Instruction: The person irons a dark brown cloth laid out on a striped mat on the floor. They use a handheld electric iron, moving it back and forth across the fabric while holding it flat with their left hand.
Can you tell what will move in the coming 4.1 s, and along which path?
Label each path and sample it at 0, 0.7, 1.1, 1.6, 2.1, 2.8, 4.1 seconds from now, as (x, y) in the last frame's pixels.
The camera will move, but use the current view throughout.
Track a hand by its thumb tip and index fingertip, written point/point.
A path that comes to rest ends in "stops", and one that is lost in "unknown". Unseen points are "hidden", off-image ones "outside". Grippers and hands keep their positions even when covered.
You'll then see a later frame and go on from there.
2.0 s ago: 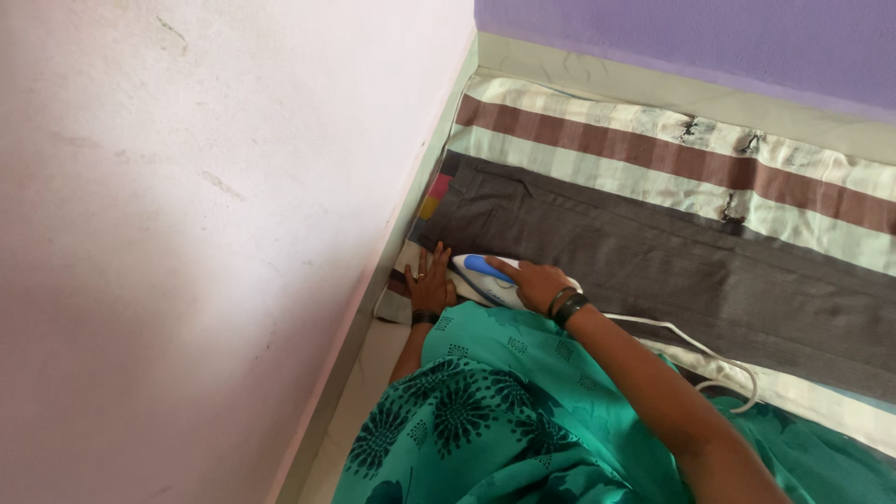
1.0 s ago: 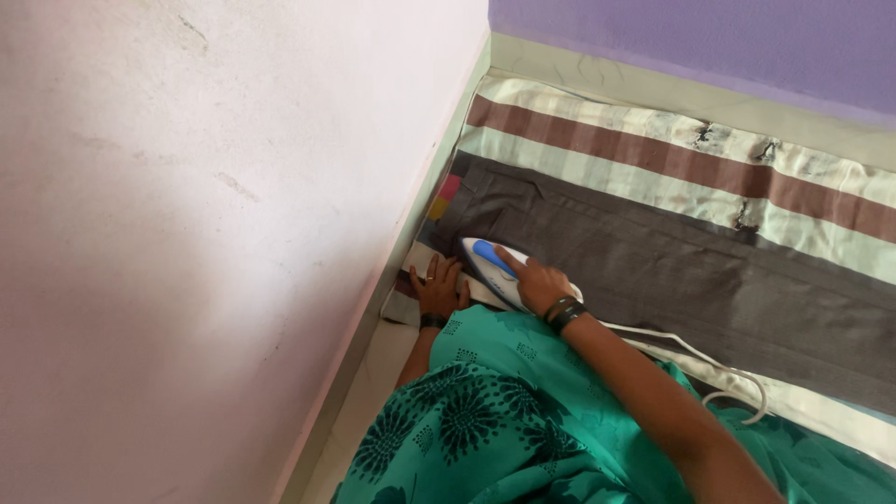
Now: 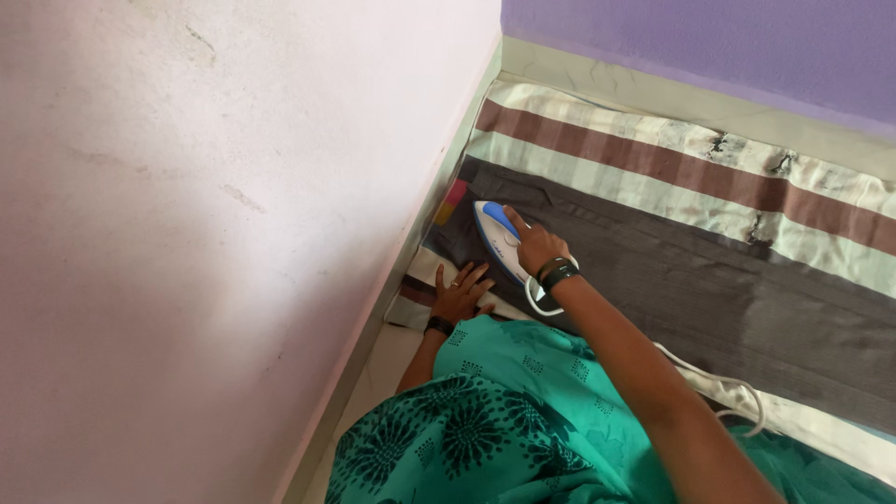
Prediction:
white and blue electric iron: (512, 246) (514, 238) (513, 225) (522, 221) (528, 223) (532, 216) (627, 235)
left hand: (493, 306)/(490, 281) (495, 306)/(494, 274) (495, 307)/(494, 275) (495, 307)/(494, 275) (494, 309)/(493, 276) (494, 308)/(494, 275) (519, 254)/(493, 205)
right hand: (527, 245)/(509, 205) (510, 235)/(517, 193) (508, 217)/(521, 176) (519, 211)/(540, 173) (525, 214)/(548, 178) (526, 207)/(545, 170) (635, 241)/(620, 200)

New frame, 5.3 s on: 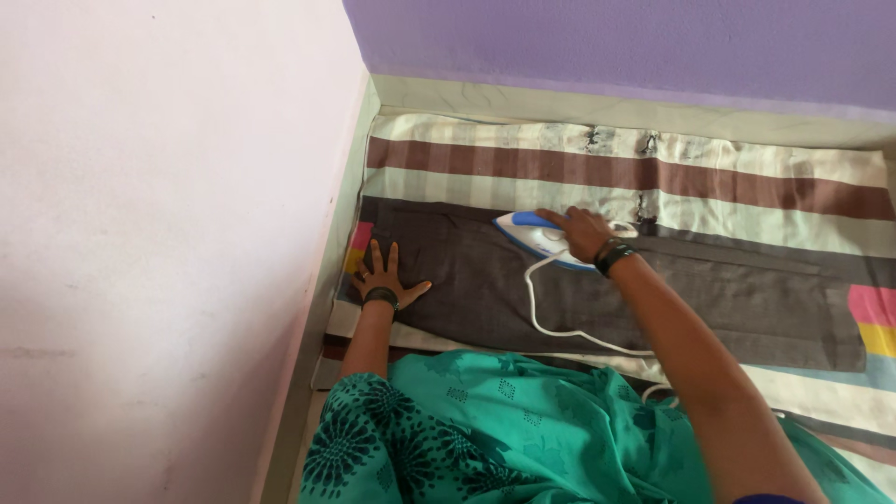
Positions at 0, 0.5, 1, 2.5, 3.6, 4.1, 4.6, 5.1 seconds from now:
white and blue electric iron: (556, 238) (536, 238) (582, 258) (490, 276) (524, 306) (513, 314) (462, 319) (429, 316)
left hand: (429, 287)/(392, 244) (425, 287)/(389, 243) (432, 294)/(391, 254) (423, 312)/(390, 253) (421, 317)/(388, 252) (396, 312)/(363, 281) (385, 313)/(366, 286) (379, 312)/(355, 285)
right hand: (569, 233)/(539, 209) (555, 233)/(518, 210) (594, 257)/(563, 233) (503, 273)/(470, 256) (537, 309)/(503, 287) (520, 321)/(486, 298) (471, 323)/(435, 307) (424, 322)/(401, 297)

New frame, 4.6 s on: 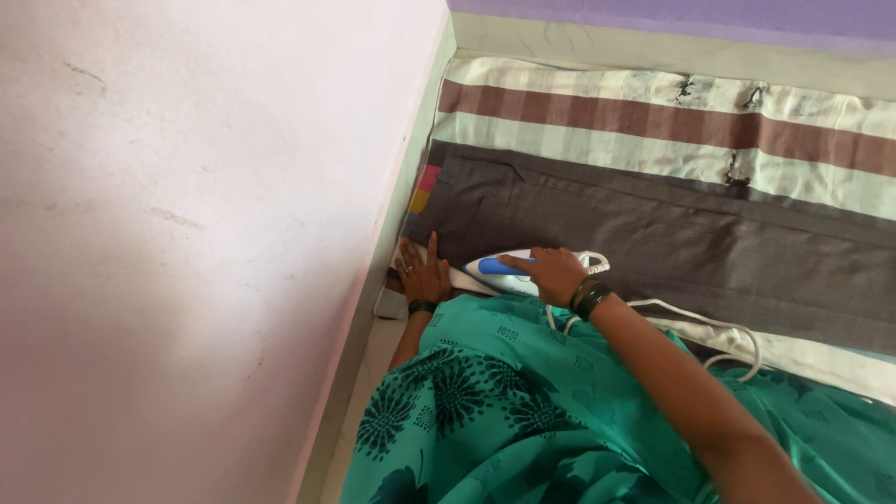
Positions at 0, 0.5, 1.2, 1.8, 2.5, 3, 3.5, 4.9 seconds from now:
white and blue electric iron: (526, 273) (495, 266) (476, 237) (468, 216) (482, 199) (484, 197) (488, 189) (648, 207)
right hand: (535, 278)/(501, 258) (489, 271)/(469, 243) (474, 236)/(459, 206) (464, 214)/(448, 183) (487, 197)/(475, 159) (481, 189)/(478, 151) (486, 178)/(489, 139) (656, 205)/(626, 179)

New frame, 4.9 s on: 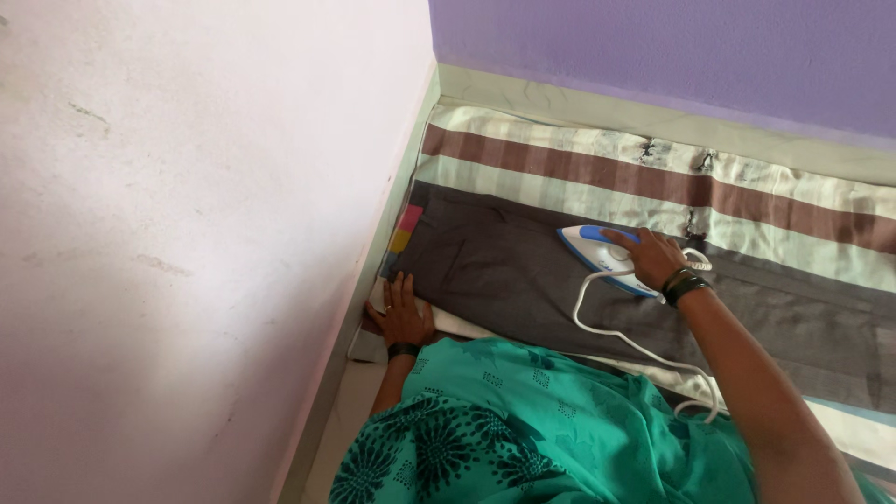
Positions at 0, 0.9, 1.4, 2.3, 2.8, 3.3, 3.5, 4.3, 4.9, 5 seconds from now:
white and blue electric iron: (620, 259) (584, 244) (641, 263) (526, 258) (634, 303) (492, 262) (461, 253) (604, 329) (440, 280) (437, 279)
left hand: (425, 304)/(408, 275) (422, 302)/(406, 273) (424, 302)/(408, 274) (424, 302)/(411, 273) (425, 299)/(411, 271) (427, 302)/(405, 272) (425, 301)/(403, 271) (427, 298)/(405, 269) (426, 301)/(392, 273) (422, 303)/(389, 273)
right hand: (628, 257)/(600, 231) (596, 236)/(567, 222) (658, 261)/(624, 240) (540, 251)/(509, 230) (639, 301)/(622, 269) (498, 261)/(477, 236) (469, 249)/(446, 226) (611, 330)/(596, 298) (439, 275)/(422, 249) (437, 275)/(419, 250)

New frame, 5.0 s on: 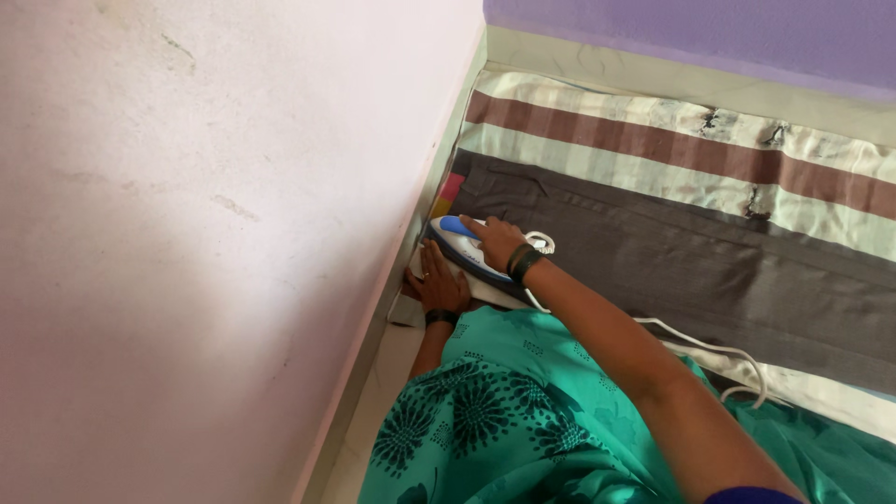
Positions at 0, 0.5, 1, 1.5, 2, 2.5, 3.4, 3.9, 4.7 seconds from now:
white and blue electric iron: (480, 249) (501, 269) (535, 282) (638, 324) (653, 327) (763, 359) (801, 332) (848, 334) outside
left hand: (463, 273)/(430, 242) (454, 275)/(426, 239) (452, 276)/(446, 240) (460, 272)/(453, 242) (552, 277)/(547, 224) (609, 322)/(577, 252) (652, 320)/(630, 267) stops
right hand: (480, 245)/(462, 219) (501, 266)/(480, 241) (536, 286)/(507, 262) (643, 326)/(621, 297) (661, 326)/(635, 298) (768, 358)/(766, 317) (800, 320)/(813, 284) (854, 322)/(868, 284) outside

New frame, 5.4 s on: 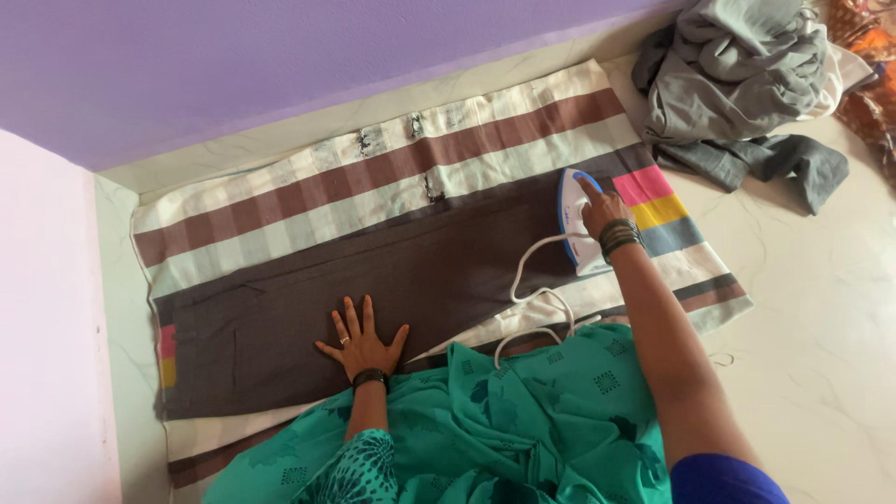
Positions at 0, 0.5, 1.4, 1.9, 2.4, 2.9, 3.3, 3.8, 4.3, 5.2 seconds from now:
white and blue electric iron: (587, 220) (613, 238) (625, 249) (615, 216) (609, 228) (593, 241) (577, 228) (564, 250) (540, 228) (515, 232)
right hand: (587, 208)/(580, 177) (613, 229)/(605, 199) (624, 241)/(616, 207) (615, 207)/(606, 174) (607, 218)/(596, 186) (592, 232)/(581, 200) (576, 220)/(564, 188) (563, 240)/(551, 206) (537, 216)/(526, 183) (510, 220)/(499, 187)

